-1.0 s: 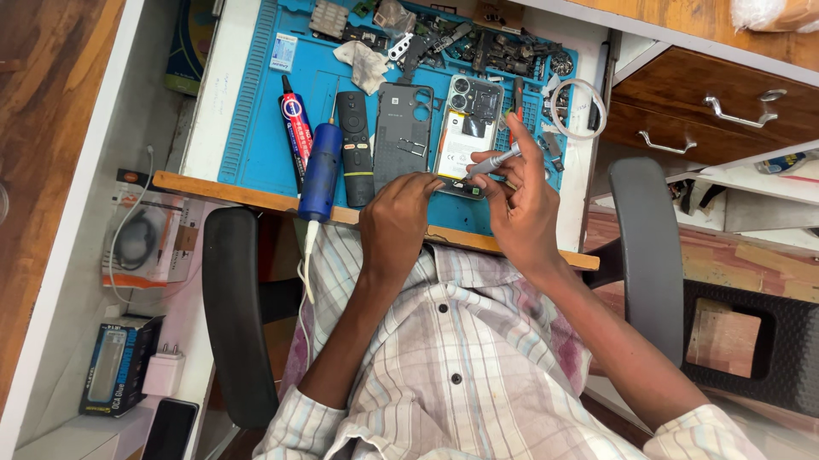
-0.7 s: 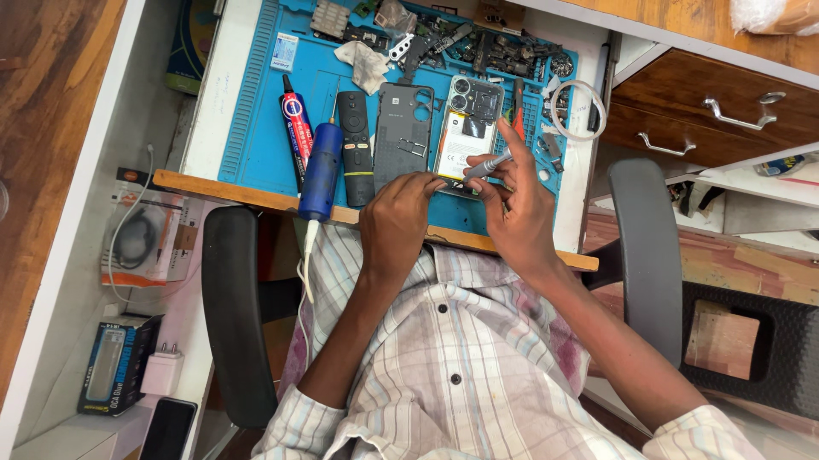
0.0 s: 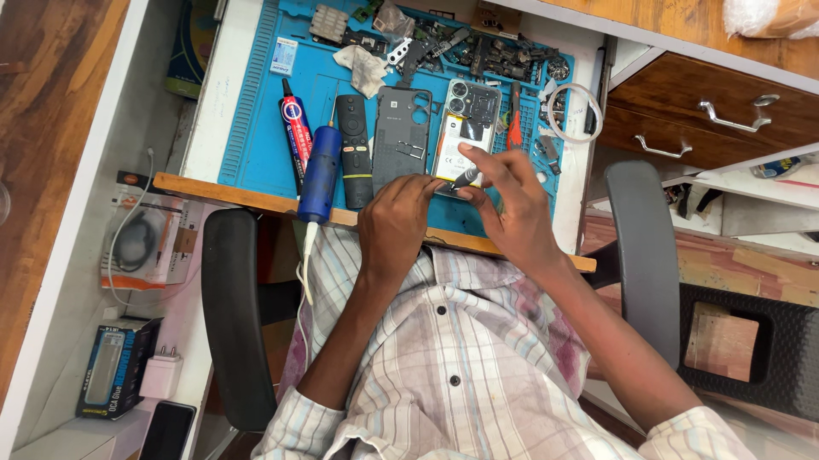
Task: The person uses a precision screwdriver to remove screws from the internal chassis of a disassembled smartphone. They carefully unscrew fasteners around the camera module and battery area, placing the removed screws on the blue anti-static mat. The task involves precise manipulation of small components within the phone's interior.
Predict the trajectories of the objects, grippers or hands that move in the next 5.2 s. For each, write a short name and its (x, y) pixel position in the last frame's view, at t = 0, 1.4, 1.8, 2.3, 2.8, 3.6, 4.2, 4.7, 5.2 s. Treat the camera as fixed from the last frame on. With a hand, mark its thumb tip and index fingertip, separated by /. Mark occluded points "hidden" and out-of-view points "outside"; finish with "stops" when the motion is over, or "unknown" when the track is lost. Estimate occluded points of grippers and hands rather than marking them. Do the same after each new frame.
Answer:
silver precision screwdriver: (467, 178) (491, 173) (487, 174) (475, 154) (470, 157) stops
left hand: (437, 184)/(430, 182) (450, 207)/(435, 199) (447, 207)/(434, 199) (405, 183)/(412, 170) (414, 180)/(409, 171) stops
right hand: (473, 190)/(466, 150) (479, 187)/(519, 125) (476, 187)/(515, 127) (473, 164)/(502, 109) (464, 166)/(493, 112) (461, 169)/(490, 114) stops

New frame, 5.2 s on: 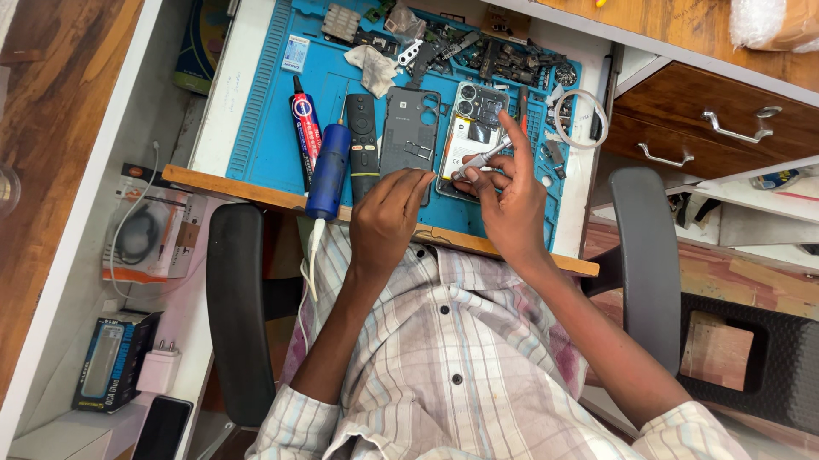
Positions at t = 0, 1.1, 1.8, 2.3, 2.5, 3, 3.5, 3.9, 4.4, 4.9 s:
silver precision screwdriver: (480, 160) (458, 174) (459, 172) (489, 153) (486, 157) (477, 162) (477, 163) (468, 164) (460, 168) (478, 169)
left hand: (427, 181)/(422, 173) (423, 180)/(422, 171) (422, 176)/(417, 168) (436, 185)/(425, 181) (440, 187)/(429, 181) (440, 188)/(430, 184) (449, 199)/(425, 163) (447, 194)/(427, 168) (442, 191)/(429, 172) (388, 227)/(385, 217)
right hand: (470, 169)/(505, 115) (469, 189)/(443, 152) (461, 188)/(449, 151) (477, 166)/(513, 112) (476, 169)/(519, 112) (463, 177)/(500, 117) (468, 178)/(496, 125) (466, 177)/(481, 125) (461, 179)/(457, 138) (469, 185)/(468, 142)

